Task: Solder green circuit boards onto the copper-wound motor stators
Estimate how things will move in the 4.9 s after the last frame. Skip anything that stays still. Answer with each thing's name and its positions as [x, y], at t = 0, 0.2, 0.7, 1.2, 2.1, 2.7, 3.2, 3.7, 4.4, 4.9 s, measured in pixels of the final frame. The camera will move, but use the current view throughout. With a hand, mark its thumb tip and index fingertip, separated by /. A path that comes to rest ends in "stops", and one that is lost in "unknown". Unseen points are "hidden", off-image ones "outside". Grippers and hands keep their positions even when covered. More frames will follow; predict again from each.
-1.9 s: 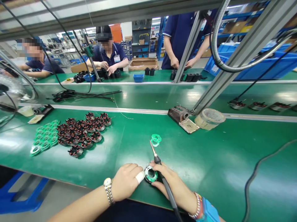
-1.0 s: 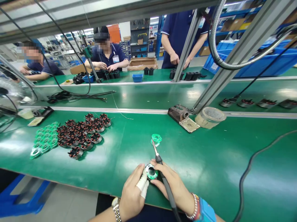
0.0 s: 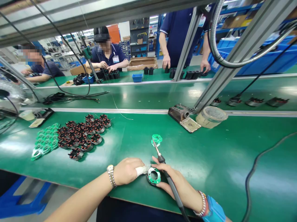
black soldering iron: [168, 176] [168, 177] [166, 170] [168, 177] [166, 177] [162, 163] [156, 146] [166, 167] [165, 177] [166, 182]
motor stator with green board: [154, 176] [154, 176] [150, 169] [156, 176] [155, 174] [146, 157] [136, 120] stops
copper-wound motor stator: [106, 123] [106, 123] [106, 123] [106, 123] [106, 123] [106, 123] [106, 123] [126, 138] [139, 171] [145, 181]
green ring circuit board: [157, 138] [157, 138] [157, 138] [157, 138] [157, 138] [157, 138] [158, 152] [160, 167] [153, 170] [154, 170]
left hand: [143, 170]/[146, 170] [144, 173]/[147, 172] [144, 176]/[147, 170] [145, 179]/[150, 177] [150, 172]/[149, 177] [146, 161]/[143, 146] [127, 129]/[124, 119] [124, 141]/[126, 139] [142, 180]/[140, 162] [144, 186]/[150, 173]
right hand: [158, 180]/[155, 167] [158, 179]/[155, 167] [159, 172]/[155, 162] [158, 181]/[154, 166] [157, 178]/[153, 166] [153, 163]/[152, 151] [155, 144]/[149, 141] [158, 168]/[157, 161] [158, 174]/[155, 169] [159, 175]/[155, 173]

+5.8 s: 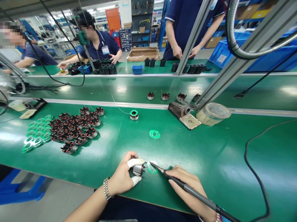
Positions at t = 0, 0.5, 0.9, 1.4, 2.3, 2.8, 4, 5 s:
black soldering iron: [180, 183] [181, 183] [180, 182] [179, 183] [181, 182] [174, 180] [162, 168] [155, 167]
copper-wound motor stator: [138, 170] [138, 169] [138, 169] [138, 169] [138, 170] [136, 165] [145, 166] [144, 166]
left hand: [138, 176]/[145, 165] [137, 175]/[144, 163] [138, 175]/[144, 163] [138, 175]/[144, 163] [137, 175]/[144, 164] [142, 177]/[139, 156] [148, 174]/[147, 156] [149, 174]/[148, 156]
right hand: [171, 176]/[165, 175] [170, 177]/[165, 176] [169, 177]/[164, 176] [169, 179]/[163, 178] [171, 177]/[166, 172] [165, 178]/[159, 171] [150, 168]/[149, 156] [145, 171]/[144, 160]

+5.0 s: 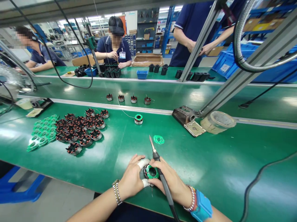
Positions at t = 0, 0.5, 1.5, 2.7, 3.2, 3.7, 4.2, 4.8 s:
black soldering iron: [161, 174] [166, 176] [175, 187] [163, 180] [163, 180] [169, 184] [181, 196] [185, 193]
left hand: [152, 181]/[152, 161] [151, 183]/[151, 160] [154, 182]/[153, 163] [144, 166]/[148, 162] [147, 164]/[146, 164] [149, 165]/[145, 167] stops
right hand: [150, 177]/[150, 165] [156, 179]/[156, 171] [167, 183]/[164, 182] [155, 179]/[151, 169] [154, 180]/[151, 170] [159, 180]/[156, 175] [172, 189]/[165, 185] [178, 188]/[170, 183]

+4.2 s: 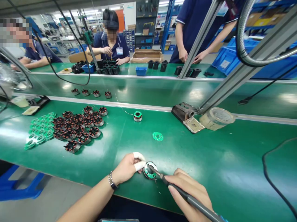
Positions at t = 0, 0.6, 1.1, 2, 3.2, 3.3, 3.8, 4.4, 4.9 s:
black soldering iron: [181, 191] [184, 189] [236, 137] [166, 180] [169, 177] [173, 181] [178, 189] [178, 181] [160, 172]
left hand: [149, 163]/[145, 164] [148, 162]/[144, 164] [149, 162]/[145, 164] [143, 169]/[141, 171] [143, 166]/[141, 168] [143, 167]/[141, 168] [143, 167]/[141, 168] [142, 167]/[141, 168] [139, 179]/[145, 178]
right hand: [172, 185]/[164, 180] [177, 184]/[169, 179] [226, 128]/[223, 126] [158, 174]/[151, 170] [158, 169]/[154, 171] [163, 174]/[157, 173] [167, 181]/[159, 179] [168, 176]/[161, 172] [152, 174]/[146, 164]

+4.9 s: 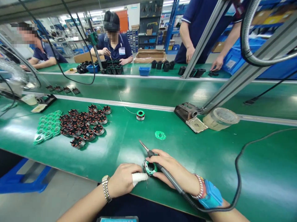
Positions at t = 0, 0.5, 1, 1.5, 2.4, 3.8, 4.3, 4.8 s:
black soldering iron: [163, 170] [165, 173] [162, 172] [179, 187] [183, 188] [163, 173] stops
left hand: [142, 176]/[147, 175] [151, 169]/[145, 170] [148, 166]/[144, 169] [146, 166]/[143, 169] [145, 166]/[143, 169] [145, 161]/[143, 167] [141, 167]/[144, 165] [143, 166]/[146, 166]
right hand: [155, 171]/[148, 161] [155, 169]/[152, 163] [155, 165]/[151, 163] [171, 181]/[162, 177] [177, 184]/[167, 179] [154, 172]/[151, 163] [154, 173]/[151, 163] [153, 171]/[151, 162]

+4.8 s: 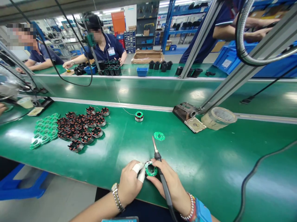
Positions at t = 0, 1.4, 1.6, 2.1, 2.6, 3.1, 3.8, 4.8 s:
black soldering iron: [162, 175] [167, 176] [166, 170] [171, 177] [170, 177] [167, 177] [225, 134] [172, 139]
motor stator with green board: [139, 117] [139, 117] [139, 117] [139, 117] [139, 117] [139, 117] [140, 116] [133, 94]
copper-wound motor stator: [151, 170] [154, 172] [152, 167] [155, 175] [154, 174] [151, 172] [138, 122] [136, 98]
green ring circuit board: [151, 169] [155, 172] [153, 167] [156, 174] [155, 174] [151, 172] [139, 121] [136, 95]
left hand: [142, 168]/[145, 168] [147, 178]/[153, 169] [147, 179]/[149, 165] [147, 172]/[152, 170] [148, 167]/[150, 170] [151, 181]/[150, 164] [142, 126]/[144, 110] [122, 107]/[120, 97]
right hand: [152, 173]/[150, 164] [157, 175]/[155, 164] [157, 173]/[155, 162] [162, 180]/[158, 166] [161, 178]/[157, 167] [157, 176]/[155, 164] [215, 126]/[214, 126] [167, 141]/[165, 133]

